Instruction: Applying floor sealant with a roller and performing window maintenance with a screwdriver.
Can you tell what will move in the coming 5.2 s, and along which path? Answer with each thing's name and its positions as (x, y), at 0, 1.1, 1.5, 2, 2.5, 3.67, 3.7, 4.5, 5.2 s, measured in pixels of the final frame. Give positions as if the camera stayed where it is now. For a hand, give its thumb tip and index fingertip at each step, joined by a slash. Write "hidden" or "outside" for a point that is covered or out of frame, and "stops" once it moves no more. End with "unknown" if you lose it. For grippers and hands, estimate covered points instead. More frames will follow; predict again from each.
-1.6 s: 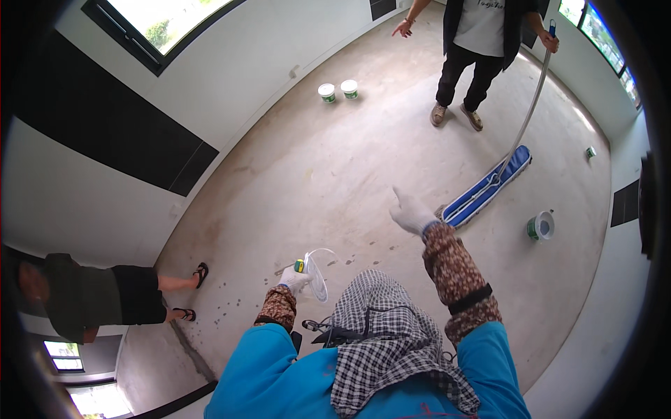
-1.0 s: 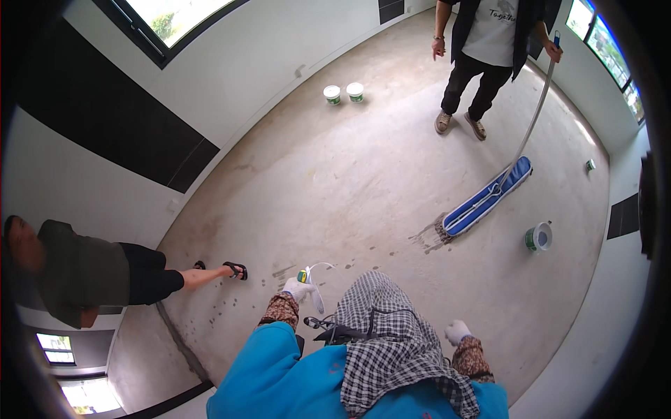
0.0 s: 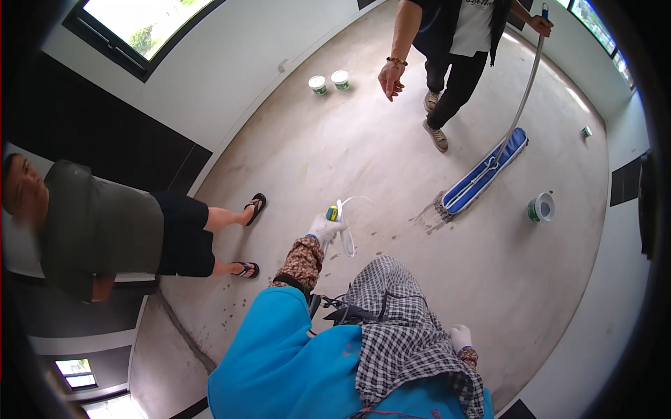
white bucket lid and green-yellow screwdriver: (341, 222) (363, 159) (364, 174) (391, 173) (396, 173) (387, 177) (387, 178) (382, 184) (376, 187)
left hand: (346, 226)/(339, 227) (368, 178)/(364, 170) (372, 196)/(373, 193) (383, 199)/(385, 198) (390, 197)/(390, 195) (382, 204)/(382, 201) (382, 204)/(382, 201) (378, 210)/(377, 206) (372, 216)/(373, 211)
right hand: (453, 330)/(449, 330) (453, 341)/(452, 339) (455, 341)/(455, 339) (458, 340)/(458, 338) (453, 347)/(454, 345) (453, 347)/(453, 345) (453, 348)/(453, 345) stops

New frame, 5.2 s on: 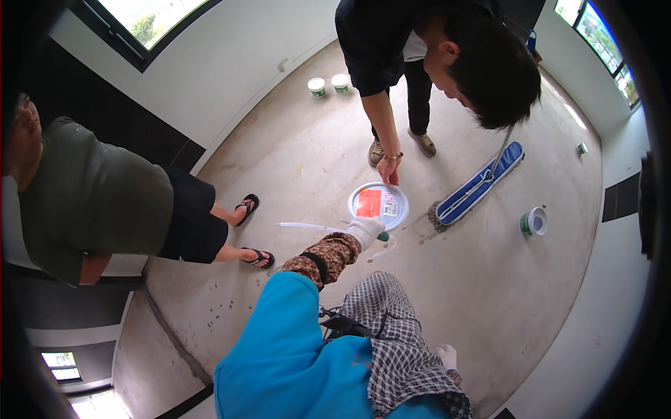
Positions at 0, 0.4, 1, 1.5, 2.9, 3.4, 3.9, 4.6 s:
white bucket lid and green-yellow screwdriver: (379, 207) (371, 201) (363, 203) (333, 222) (329, 225) (330, 222) (332, 233) (470, 251)
left hand: (374, 235)/(375, 230) (364, 223)/(365, 224) (361, 225)/(359, 221) (335, 240)/(330, 232) (328, 244)/(322, 235) (330, 242)/(323, 232) (330, 254)/(323, 242) (466, 271)/(460, 258)
right hand: (438, 349)/(439, 346) (457, 274)/(463, 260) (527, 260)/(536, 258) (521, 267)/(530, 264) (481, 296)/(486, 295) (456, 309)/(462, 307) (444, 345)/(450, 342) (492, 361)/(490, 359)

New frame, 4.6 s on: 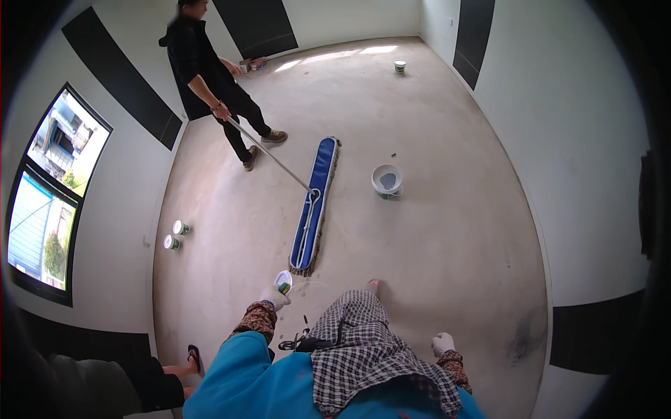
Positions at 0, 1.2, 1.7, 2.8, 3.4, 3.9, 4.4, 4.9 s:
white bucket lid and green-yellow screwdriver: (283, 283) (262, 349) (272, 358) (269, 372) (278, 358) (330, 410) (404, 359) (418, 307)
small green tub with white lid: (399, 67) (399, 67) (399, 67) (399, 67) (399, 67) (399, 67) (348, 170) (333, 164)
left hand: (290, 302)/(281, 294) (275, 358)/(267, 356) (287, 366)/(281, 364) (285, 374)/(280, 377) (290, 357)/(287, 361) (354, 409)/(349, 416) (427, 339)/(428, 357) (430, 281)/(436, 294)
right hand: (433, 340)/(434, 337) (447, 296)/(447, 303) (437, 271)/(435, 270) (421, 236)/(425, 242) (390, 222)/(396, 214) (346, 202)/(335, 173) (358, 175)/(336, 158) (337, 168)/(316, 152)

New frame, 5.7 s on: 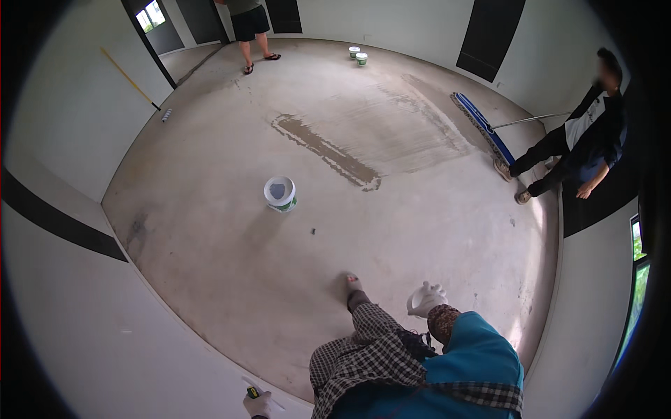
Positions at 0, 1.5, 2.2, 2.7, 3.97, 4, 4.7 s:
white bucket lid and green-yellow screwdriver: (257, 393) (151, 319) (175, 339) (168, 308) (105, 223) (105, 222) (139, 166)
small green tub with white lid: (421, 303) (260, 224) (209, 187) (220, 184) (188, 152) (189, 154) (169, 162)
left hand: (268, 394)/(260, 393) (160, 320)/(156, 320) (178, 332)/(177, 337) (174, 305)/(173, 309) (100, 226)/(94, 226) (100, 224)/(94, 224) (138, 170)/(138, 172)
right hand: (411, 315)/(430, 286) (296, 272)/(315, 249) (266, 217)/(280, 176) (264, 209)/(280, 170) (194, 168)/(196, 156) (195, 167)/(196, 156) (196, 198)/(205, 200)

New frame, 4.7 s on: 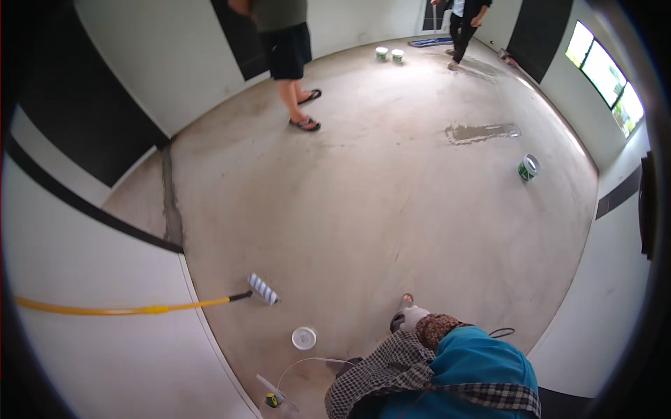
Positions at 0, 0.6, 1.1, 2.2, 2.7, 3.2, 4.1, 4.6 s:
white bucket lid and green-yellow screwdriver: (273, 394) (219, 287) (245, 250) (268, 229) (292, 212) (283, 218) (260, 200) (250, 210)
left hand: (285, 400)/(280, 400) (227, 294)/(221, 290) (250, 262)/(245, 260) (275, 240)/(267, 237) (296, 225)/(291, 221) (288, 228)/(279, 225) (267, 214)/(263, 209) (258, 221)/(249, 221)
right hand: (402, 325)/(406, 317) (387, 328)/(398, 327) (391, 340)/(398, 343) (409, 328)/(414, 333) (403, 338)/(408, 343) (436, 316)/(441, 321) (412, 319)/(417, 321) (451, 245)/(454, 248)

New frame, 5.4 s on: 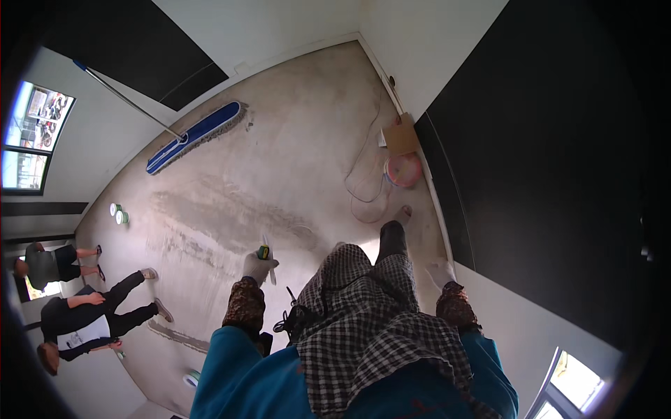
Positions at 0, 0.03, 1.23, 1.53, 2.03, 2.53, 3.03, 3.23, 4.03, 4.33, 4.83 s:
white bucket lid and green-yellow screwdriver: (266, 255) (274, 246) (324, 231) (315, 223) (316, 214) (313, 204) (310, 203) (312, 205) stops
open cardboard box: (398, 137) (398, 137) (398, 137) (398, 137) (377, 120) (373, 124) (391, 139) (392, 133) (391, 124) (393, 130) (407, 148)
left hand: (276, 263)/(270, 261) (284, 255)/(278, 253) (333, 238)/(327, 237) (325, 230)/(319, 230) (322, 222)/(317, 221) (320, 213)/(313, 212) (320, 211)/(313, 211) (320, 213)/(313, 213) (319, 220)/(312, 220) stops
right hand: (426, 265)/(431, 261) (429, 252)/(433, 249) (408, 144)/(412, 143) (405, 129)/(415, 129) (379, 124)/(381, 130) (376, 133)/(378, 134) (404, 147)/(406, 152) (403, 140)/(407, 144) (393, 129)/(393, 127) (391, 139)/(392, 139) (404, 163)/(405, 159)

